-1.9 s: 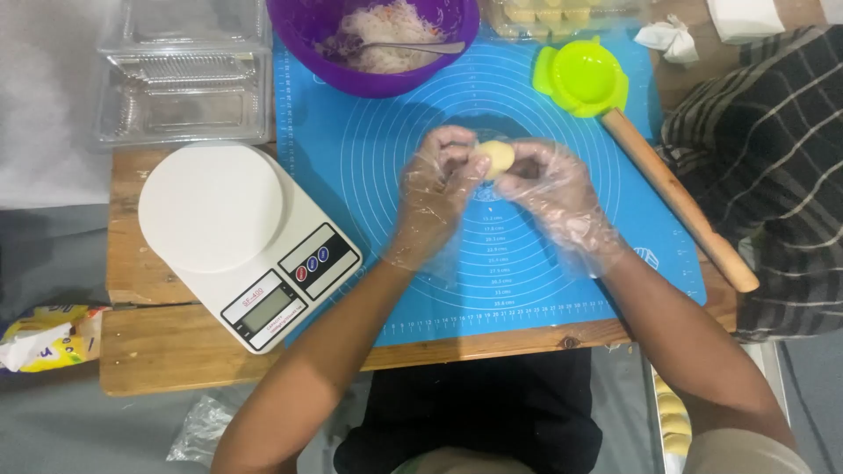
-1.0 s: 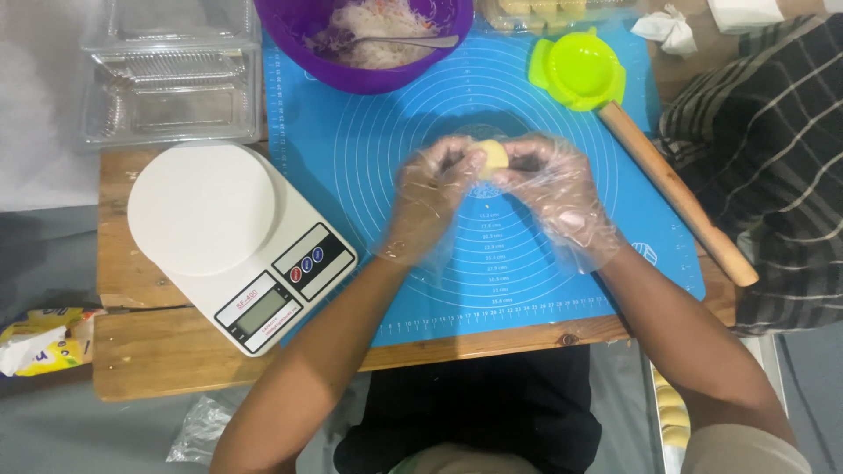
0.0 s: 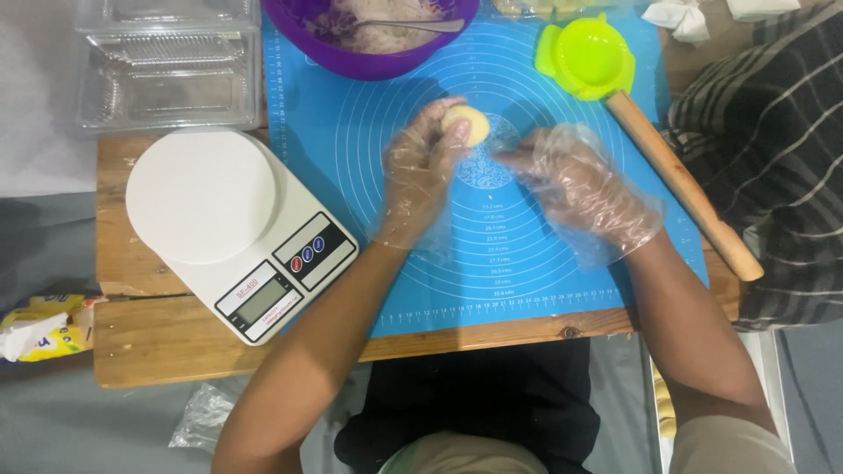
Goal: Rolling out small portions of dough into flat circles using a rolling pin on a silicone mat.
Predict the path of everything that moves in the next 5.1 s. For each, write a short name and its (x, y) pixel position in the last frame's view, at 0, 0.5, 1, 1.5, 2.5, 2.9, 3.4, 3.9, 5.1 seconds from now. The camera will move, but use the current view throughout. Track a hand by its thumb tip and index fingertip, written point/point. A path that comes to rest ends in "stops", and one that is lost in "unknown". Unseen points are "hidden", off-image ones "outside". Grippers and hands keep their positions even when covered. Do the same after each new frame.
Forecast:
small yellow dough ball: (465, 126) (465, 122) (471, 121) (486, 131) (488, 155) (494, 139) (484, 118) (490, 142) (481, 117)
left hand: (469, 123)/(466, 103) (464, 128)/(457, 85) (478, 143)/(465, 88) (506, 153)/(484, 100) (496, 178)/(493, 122) (498, 165)/(494, 114) (480, 149)/(476, 84) (477, 170)/(486, 118) (477, 128)/(481, 82)
right hand: (526, 177)/(517, 170) (548, 201)/(523, 179) (541, 127)/(532, 145) (521, 119)/(515, 103) (493, 154)/(522, 131) (499, 122)/(507, 109) (499, 134)/(497, 110) (503, 146)/(508, 127) (497, 130)/(501, 102)

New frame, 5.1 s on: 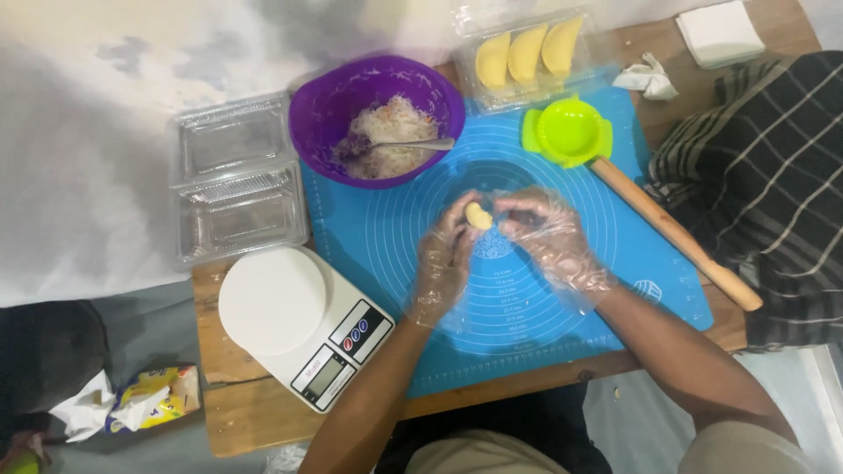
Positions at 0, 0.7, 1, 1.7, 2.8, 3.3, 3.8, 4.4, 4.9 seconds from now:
small yellow dough ball: (478, 216) (491, 227) (491, 224) (489, 217) (486, 229) (488, 233) (480, 220) (465, 216) (471, 227)
left hand: (476, 228)/(474, 191) (499, 240)/(490, 200) (493, 239)/(485, 199) (492, 237)/(491, 197) (472, 225)/(487, 215) (483, 230)/(490, 222) (477, 230)/(483, 198) (468, 223)/(462, 183) (461, 248)/(458, 185)
right hand: (493, 223)/(493, 201) (487, 220)/(494, 211) (488, 214)/(496, 203) (489, 227)/(492, 206) (492, 229)/(490, 215) (488, 222)/(489, 217) (501, 218)/(499, 204) (495, 212)/(497, 194) (479, 234)/(475, 206)

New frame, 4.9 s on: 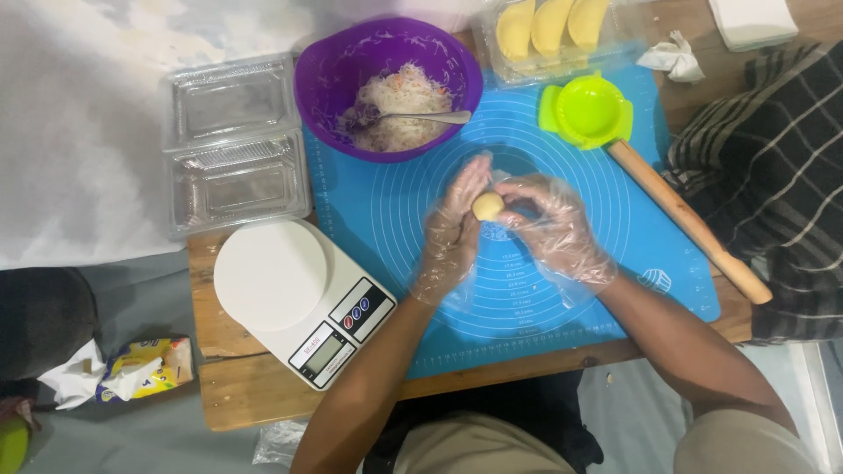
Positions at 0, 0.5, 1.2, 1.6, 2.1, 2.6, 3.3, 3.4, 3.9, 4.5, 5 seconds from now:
small yellow dough ball: (487, 205) (500, 197) (495, 199) (501, 197) (502, 200) (510, 206) (499, 212) (501, 210) (508, 205) stops
left hand: (479, 227)/(478, 159) (488, 199)/(494, 183) (490, 201)/(474, 182) (491, 208)/(493, 197) (493, 209)/(484, 187) (503, 218)/(496, 194) (483, 202)/(483, 196) (485, 201)/(484, 199) (513, 221)/(503, 191) (492, 212)/(493, 188) (497, 209)/(493, 180)
right hand: (493, 213)/(492, 184) (497, 208)/(495, 178) (500, 212)/(498, 182) (501, 207)/(505, 175) (496, 213)/(506, 180) (501, 216)/(518, 175) (504, 222)/(508, 199) (505, 219)/(510, 200) (508, 209)/(520, 194) (495, 219)/(495, 194) (517, 208)/(519, 199)

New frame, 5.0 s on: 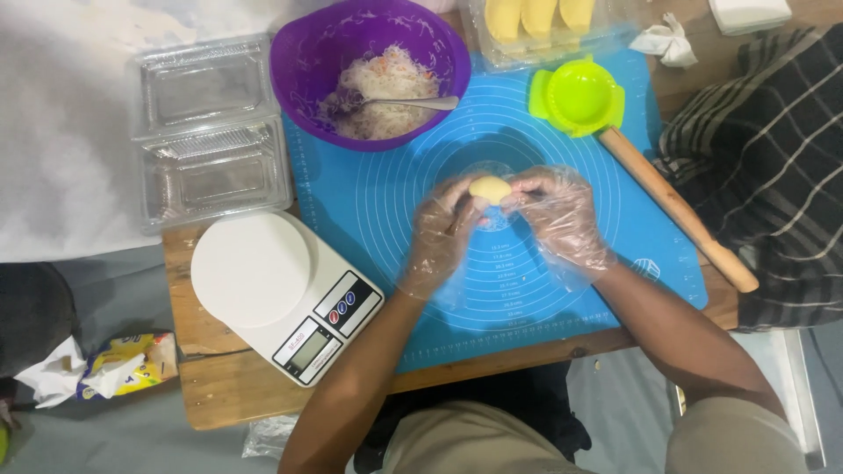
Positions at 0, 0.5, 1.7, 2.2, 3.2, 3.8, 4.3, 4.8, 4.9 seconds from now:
left hand: (484, 197)/(480, 167) (499, 205)/(490, 168) (478, 202)/(479, 184) (491, 200)/(487, 194) (476, 184)/(478, 163) (486, 195)/(481, 164) (483, 198)/(480, 183) stops
right hand: (504, 196)/(506, 187) (501, 190)/(507, 189) (480, 207)/(486, 178) (493, 192)/(499, 187) (495, 212)/(503, 194) (482, 207)/(484, 166) (489, 208)/(493, 171) (485, 210)/(488, 175) (492, 202)/(493, 167)

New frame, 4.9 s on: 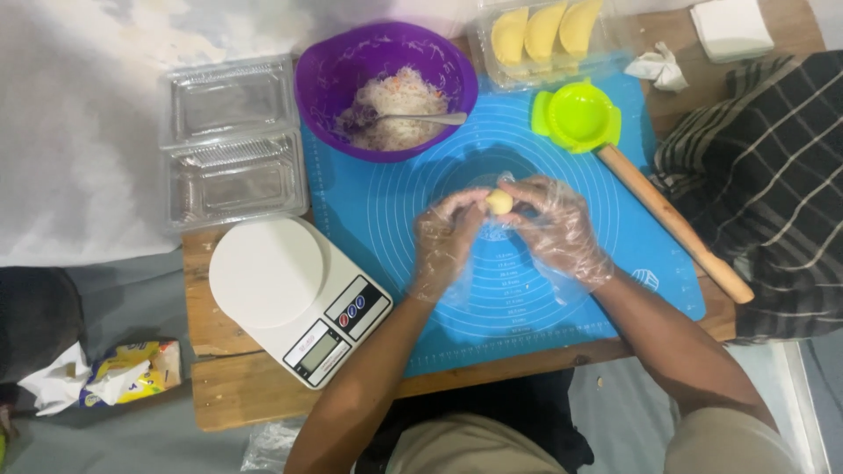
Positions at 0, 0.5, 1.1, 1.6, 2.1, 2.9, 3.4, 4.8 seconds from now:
left hand: (490, 204)/(492, 194) (486, 205)/(481, 189) (491, 205)/(474, 185) (488, 198)/(477, 177) (498, 206)/(489, 186) (482, 200)/(479, 173) (484, 199)/(492, 174) (492, 200)/(501, 175)
right hand: (498, 213)/(500, 180) (486, 221)/(487, 192) (499, 213)/(497, 185) (503, 202)/(504, 174) (500, 209)/(500, 188) (503, 205)/(506, 180) (493, 213)/(494, 189) (487, 213)/(498, 188)

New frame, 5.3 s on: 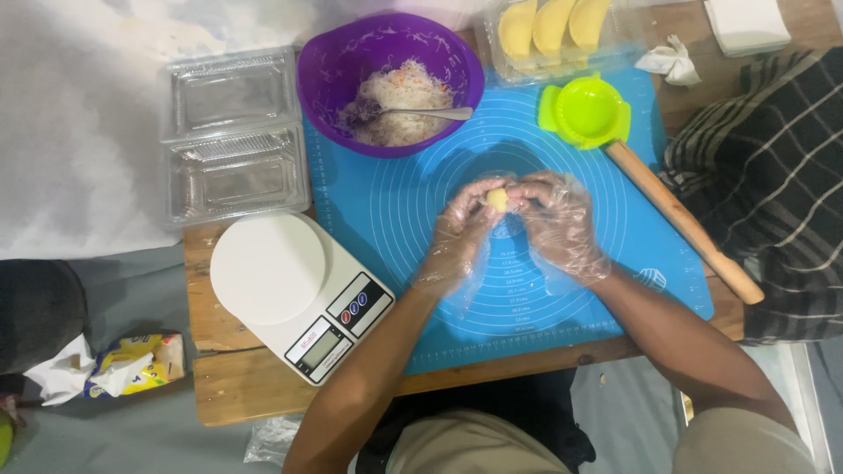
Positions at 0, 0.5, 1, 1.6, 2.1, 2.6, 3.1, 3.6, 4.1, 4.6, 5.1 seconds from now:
left hand: (499, 204)/(503, 178) (478, 190)/(484, 180) (498, 191)/(512, 183) (499, 196)/(503, 181) (489, 200)/(497, 186) (502, 207)/(500, 181) (508, 217)/(499, 177) (500, 212)/(495, 176) (513, 215)/(502, 183) (503, 210)/(504, 186) (497, 207)/(495, 184)
right hand: (503, 197)/(506, 192) (519, 197)/(519, 186) (500, 216)/(504, 186) (510, 199)/(508, 198) (517, 191)/(512, 176) (512, 202)/(514, 187) (513, 198)/(509, 186) (504, 206)/(503, 188) (510, 195)/(509, 194) (504, 205)/(509, 190) (513, 192)/(510, 177)

